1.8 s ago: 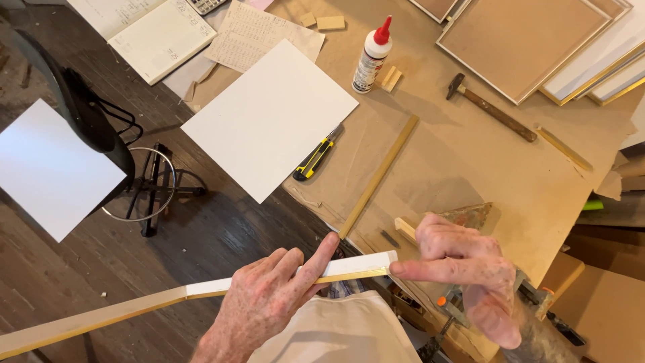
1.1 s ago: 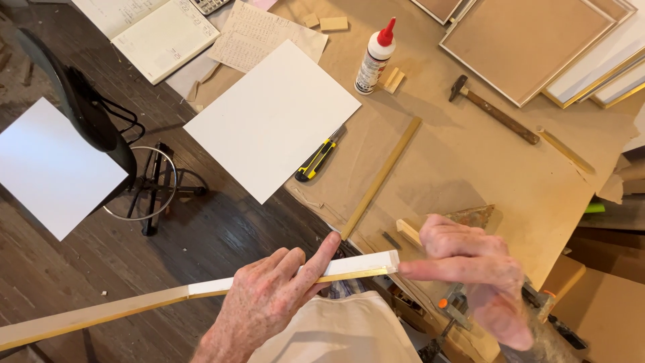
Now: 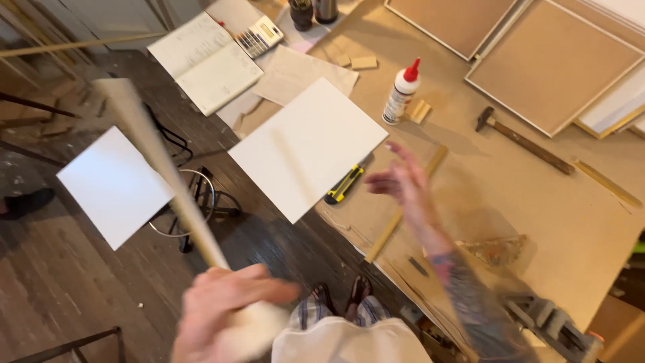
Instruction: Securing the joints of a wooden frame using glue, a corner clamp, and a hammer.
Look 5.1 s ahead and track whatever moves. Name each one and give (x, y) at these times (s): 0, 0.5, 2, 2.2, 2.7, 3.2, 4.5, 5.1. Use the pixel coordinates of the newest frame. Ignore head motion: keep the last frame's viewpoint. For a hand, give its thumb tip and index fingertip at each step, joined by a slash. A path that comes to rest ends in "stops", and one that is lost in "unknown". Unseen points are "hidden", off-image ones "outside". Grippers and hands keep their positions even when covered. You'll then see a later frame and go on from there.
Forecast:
L-shaped white and gold frame half: (176, 192) (255, 319) (157, 277) stops
left hand: (255, 307)/(294, 291) (28, 308)/(99, 323) (341, 271)/(358, 237) (343, 272)/(361, 239) (343, 276)/(364, 245) stops
right hand: (396, 163)/(388, 144) (391, 177)/(386, 161) (412, 309)/(392, 274) (423, 311)/(394, 281) (441, 311)/(399, 273) (442, 318)/(393, 273) (486, 344)/(399, 286) (476, 322)/(397, 291)

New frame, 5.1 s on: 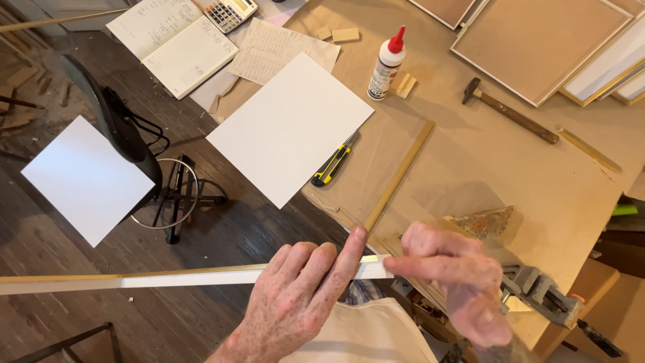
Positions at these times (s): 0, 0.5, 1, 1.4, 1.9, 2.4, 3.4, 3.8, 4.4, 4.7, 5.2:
L-shaped white and gold frame half: (133, 281) (190, 210) (311, 223) (343, 182) (626, 206) (593, 214) (572, 205) stops
L-shaped white and gold frame half: (398, 177) (398, 177) (398, 177) (398, 177) (398, 177) (398, 177) (441, 165) (334, 165) outside outside outside
left hand: (335, 266)/(358, 230) outside/(421, 309) outside outside (441, 186)/(418, 129) (404, 187)/(396, 159) (368, 171)/(377, 153) (307, 185)/(304, 183) (325, 301)/(285, 300) (319, 309)/(275, 310) (308, 310)/(264, 312)
right hand: (485, 308)/(398, 278) (377, 153)/(386, 112) (388, 204)/(396, 141) (389, 228)/(394, 173) (577, 281)/outside (564, 260)/(610, 251) (550, 246)/(565, 249) (565, 256)/(595, 252) (432, 324)/(385, 285) (403, 337)/(366, 287) (481, 317)/(409, 274)

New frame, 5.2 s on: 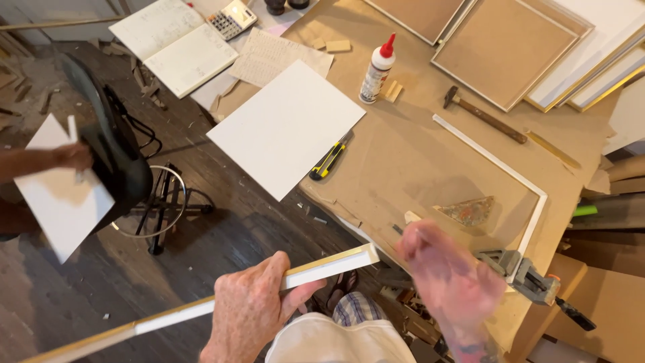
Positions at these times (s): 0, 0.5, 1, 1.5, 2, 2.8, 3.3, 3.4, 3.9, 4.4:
L-shaped white and gold frame half: (146, 325) (279, 255) (193, 247) (199, 251) (161, 282) (148, 309) (153, 308) (151, 308) (154, 301) (229, 139)
white glue bottle with red nozzle: (377, 73) (377, 73) (377, 73) (387, 66) (421, 25) (432, 48) (430, 50) (429, 49) (440, 25) (398, 155)
left hand: (319, 282)/(276, 286) (295, 252)/(263, 267) (292, 203)/(265, 216) (295, 200)/(268, 209) (318, 213)/(284, 224) (324, 245)/(284, 255) (322, 247)/(284, 256) (321, 247)/(283, 256) (319, 246)/(281, 254) outside/(177, 38)
right hand: (483, 260)/(417, 230) (408, 142)/(371, 135) (382, 86)/(341, 89) (395, 54)/(386, 57) (422, 25)/(389, 21) (435, 54)/(385, 38) (434, 56)/(381, 35) (432, 56)/(380, 34) (454, 34)/(396, 9) (417, 137)/(375, 137)

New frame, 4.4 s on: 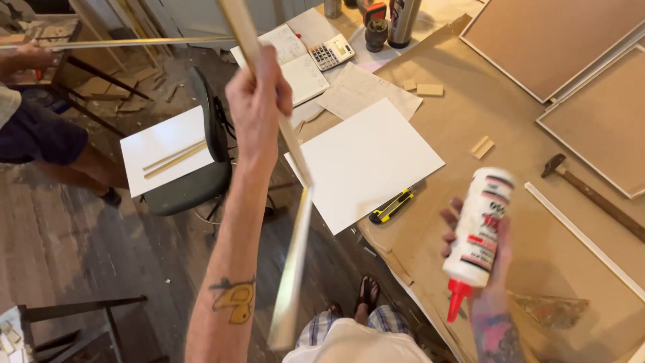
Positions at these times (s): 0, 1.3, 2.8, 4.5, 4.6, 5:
L-shaped white and gold frame half: (306, 188) (416, 263) (308, 269) hidden hidden (265, 220)
white glue bottle with red nozzle: (479, 232) (550, 287) outside (482, 107) (480, 101) (473, 95)
left hand: (271, 61)/(284, 93) (333, 255)/(334, 261) (418, 289)/(433, 259) unknown
right hand: (507, 218)/(455, 203) (588, 287)/(519, 249) outside/(636, 175) (467, 119)/(453, 102) (470, 121)/(450, 103) (427, 111)/(417, 100)

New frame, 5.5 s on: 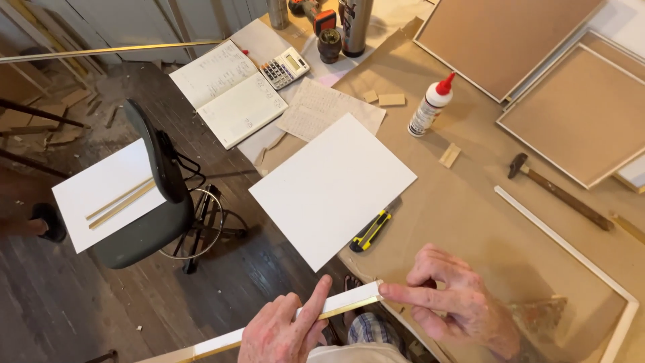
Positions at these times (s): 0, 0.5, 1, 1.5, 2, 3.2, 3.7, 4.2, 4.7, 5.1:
L-shaped white and gold frame half: (204, 348) outside outside outside outside outside (156, 343) (267, 341) outside outside
left hand: (319, 315)/(323, 278) (310, 347)/(313, 312) (303, 360)/(306, 324) (309, 361)/(310, 328) outside/(317, 331) outside/(324, 337) outside outside outside (356, 334)/(357, 293)
right hand: (409, 292)/(383, 286) (401, 333)/(376, 332) (397, 338)/(368, 340) outside outside outside (361, 227)/(353, 209) (327, 233)/(322, 217) (339, 266)/(362, 207) (331, 335)/(338, 284)

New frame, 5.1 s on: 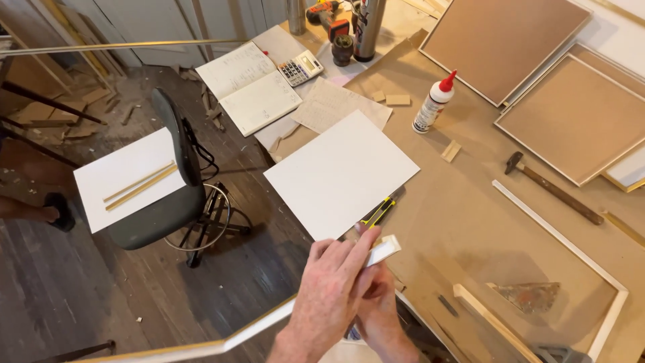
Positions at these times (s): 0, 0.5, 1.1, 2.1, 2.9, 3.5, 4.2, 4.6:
L-shaped white and gold frame half: (234, 341) (170, 357) (167, 356) (166, 357) (165, 360) (168, 359) outside outside
left hand: (374, 264)/(376, 228) (354, 298)/(356, 269) (359, 300)/(361, 267) (364, 309)/(366, 274) (363, 313)/(367, 278) (362, 316)/(367, 279) (364, 333)/(370, 293) (364, 349)/(374, 308)
right hand: (349, 277)/(355, 237) (412, 289)/(390, 268) (417, 289)/(386, 274) (428, 298)/(387, 273) (436, 302)/(394, 277) (479, 323)/(397, 292) (505, 350)/(402, 312) (507, 313)/(452, 320)

